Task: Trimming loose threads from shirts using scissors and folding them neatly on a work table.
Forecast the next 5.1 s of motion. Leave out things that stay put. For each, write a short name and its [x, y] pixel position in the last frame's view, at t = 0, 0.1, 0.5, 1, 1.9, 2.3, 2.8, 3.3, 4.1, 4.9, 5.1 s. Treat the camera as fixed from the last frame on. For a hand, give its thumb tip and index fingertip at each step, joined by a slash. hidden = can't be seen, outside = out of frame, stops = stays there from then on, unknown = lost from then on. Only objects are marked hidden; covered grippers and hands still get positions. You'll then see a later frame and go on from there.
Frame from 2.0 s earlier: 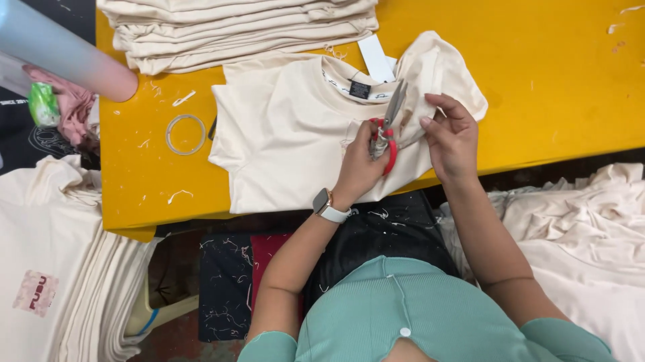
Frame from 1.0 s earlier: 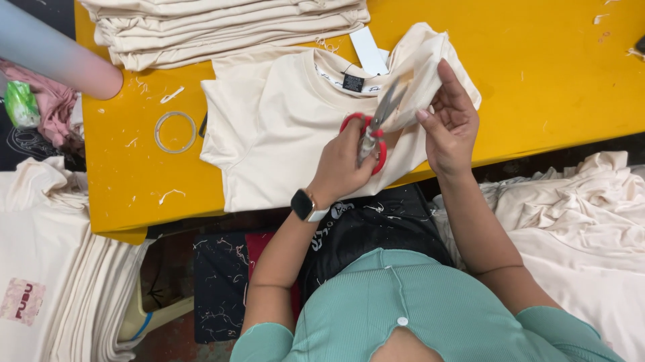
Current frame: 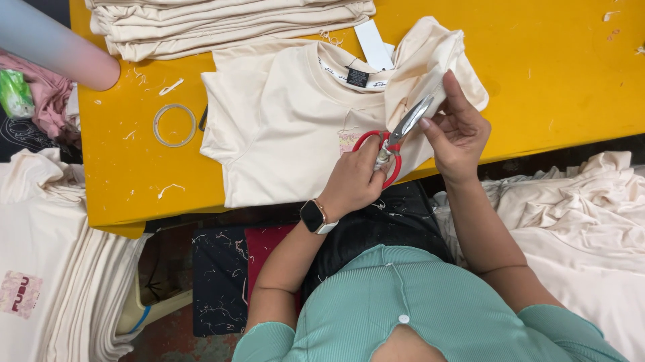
red-handled scissors: [391, 144] [390, 146] [396, 138] [393, 144] [395, 142] [401, 137] [400, 138] [403, 134] [403, 129] [371, 103] [386, 110]
left hand: [380, 171]/[384, 144] [380, 172]/[384, 148] [383, 168]/[388, 138] [381, 172]/[386, 146] [386, 168]/[388, 148] [390, 165]/[391, 137] [386, 168]/[391, 141] [390, 165]/[394, 133] [388, 160]/[393, 132] [384, 129]/[380, 102] [399, 127]/[393, 106]
right hand: [420, 120]/[452, 78] [432, 115]/[458, 80] [428, 114]/[460, 77] [431, 113]/[453, 81] [434, 111]/[454, 81] [429, 112]/[457, 75] [424, 116]/[455, 75] [421, 120]/[450, 78] [421, 126]/[454, 83] [439, 115]/[445, 91] [421, 115]/[447, 77]

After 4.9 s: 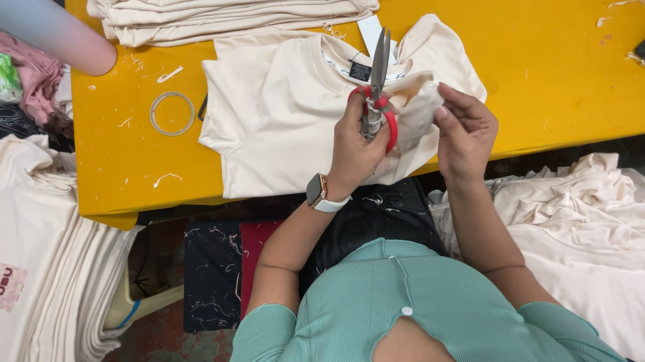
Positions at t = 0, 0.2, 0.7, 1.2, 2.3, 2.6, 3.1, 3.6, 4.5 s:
red-handled scissors: [376, 97] [391, 103] [356, 92] [363, 97] [342, 100] [360, 76] [366, 19] [352, 71] [385, 138]
cream T-shirt: [331, 111] [335, 110] [321, 110] [327, 110] [313, 110] [318, 108] [321, 103] [310, 109] [336, 108]
left hand: [387, 123]/[385, 95] [403, 121]/[399, 100] [400, 102]/[380, 88] [397, 102]/[375, 95] [371, 113]/[353, 98] [373, 102]/[363, 82] [389, 38]/[379, 18] [365, 101]/[358, 66] [377, 166]/[375, 136]
right hand: [440, 111]/[447, 89] [423, 111]/[451, 73] [411, 114]/[446, 73] [403, 120]/[459, 70] [429, 122]/[440, 112] [448, 146]/[459, 139] [409, 162]/[404, 137] [411, 115]/[443, 62] [410, 117]/[442, 74]

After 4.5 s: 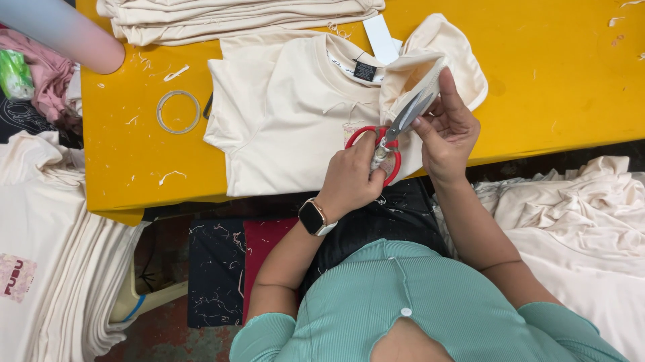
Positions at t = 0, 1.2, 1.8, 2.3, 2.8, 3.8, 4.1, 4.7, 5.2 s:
red-handled scissors: [387, 139] [394, 141] [398, 141] [403, 137] [403, 139] [406, 140] [407, 136] [160, 144] [160, 145]
cream T-shirt: [338, 109] [338, 108] [338, 108] [337, 109] [338, 108] [338, 108] [337, 108] [340, 107] [356, 88]
left hand: [378, 167]/[377, 137] [384, 173]/[389, 144] [386, 173]/[394, 146] [393, 166]/[398, 135] [391, 169]/[397, 141] [393, 170]/[400, 140] [395, 166]/[403, 135] [163, 149]/[153, 149] [247, 64]/[227, 48]
right hand: [411, 119]/[445, 76] [421, 118]/[451, 81] [434, 112]/[453, 83] [422, 120]/[452, 77] [427, 118]/[455, 80] [430, 119]/[460, 80] [428, 120]/[459, 77] [448, 96]/[429, 86] [457, 64]/[460, 46]

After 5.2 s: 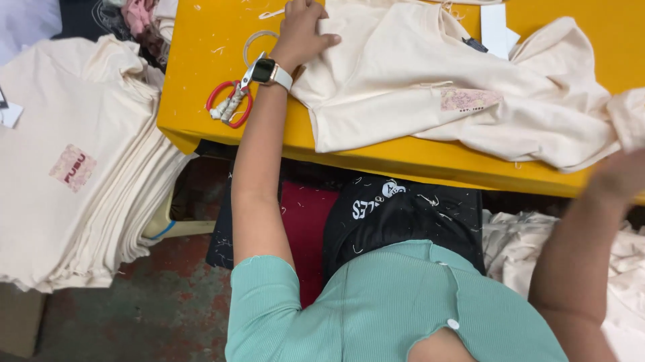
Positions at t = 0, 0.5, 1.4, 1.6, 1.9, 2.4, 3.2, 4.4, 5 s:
cream T-shirt: [448, 88] [458, 88] [458, 105] [458, 103] [467, 102] [477, 84] [485, 100] [515, 90] [497, 92]
left hand: [340, 36]/[326, 15] [339, 1]/outside [426, 72]/[440, 70] [442, 158]/[437, 133] [384, 139]/[378, 134] [383, 106]/[397, 74] [415, 140]/[438, 123] [451, 76]/[474, 50] [257, 99]/[244, 84]
right hand: [576, 91]/[589, 73] [369, 86]/[393, 28] [452, 146]/[451, 151] [448, 145]/[452, 145] [495, 140]/[507, 142] [560, 134]/[551, 114] [613, 134]/[570, 167] [607, 49]/outside [627, 97]/outside

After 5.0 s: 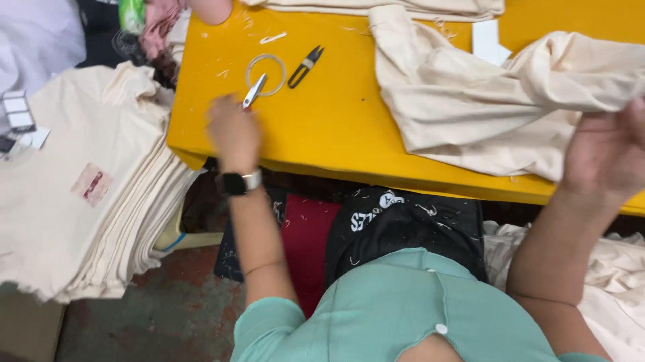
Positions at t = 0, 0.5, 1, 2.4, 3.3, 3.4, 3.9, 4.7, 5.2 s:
red-handled scissors: [247, 105] [236, 100] [474, 110] [455, 150] [439, 149] [438, 148] [435, 153] [449, 158] [457, 155]
cream T-shirt: [494, 101] [492, 100] [506, 102] [489, 94] [481, 93] [485, 93] [489, 95] [495, 98] [497, 97]
left hand: [259, 113]/[246, 99] [218, 120]/[208, 114] [446, 138]/[444, 102] [429, 179]/[441, 150] [417, 179]/[432, 155] [416, 178]/[429, 153] [413, 180]/[424, 151] [417, 181]/[429, 151] [421, 180]/[435, 150]
right hand: [627, 104]/outside [503, 131]/[533, 107] [509, 140]/[558, 106] [487, 134]/[534, 100] [497, 123]/[519, 101] [494, 122]/[528, 91] [487, 128]/[539, 90] [494, 127]/[551, 90] [493, 128]/[550, 93]

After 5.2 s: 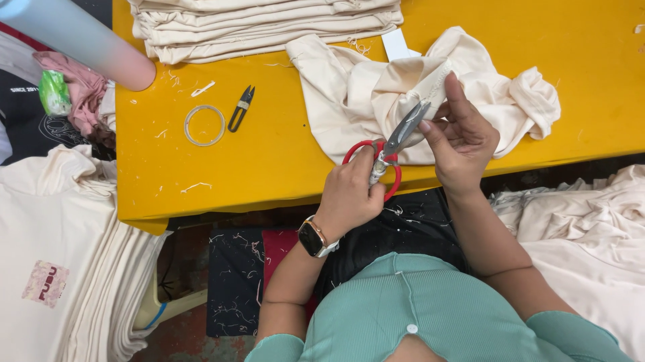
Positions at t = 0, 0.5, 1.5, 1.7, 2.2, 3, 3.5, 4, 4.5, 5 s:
red-handled scissors: [386, 156] [386, 156] [394, 152] [389, 151] [389, 152] [389, 158] [399, 154] [394, 158] [396, 155] [399, 153]
left hand: [373, 184]/[377, 153] [375, 184]/[376, 152] [383, 180]/[389, 151] [381, 182]/[381, 151] [380, 181]/[385, 150] [383, 187]/[385, 163] [390, 184]/[392, 158] [386, 187]/[391, 164] [387, 185]/[391, 158] [391, 182]/[395, 156]
right hand: [419, 121]/[454, 80] [423, 119]/[453, 78] [418, 121]/[448, 81] [417, 125]/[446, 84] [419, 125]/[447, 87] [413, 126]/[435, 90] [417, 133]/[445, 92] [423, 124]/[437, 98] [418, 134]/[441, 90] [417, 139]/[439, 95]

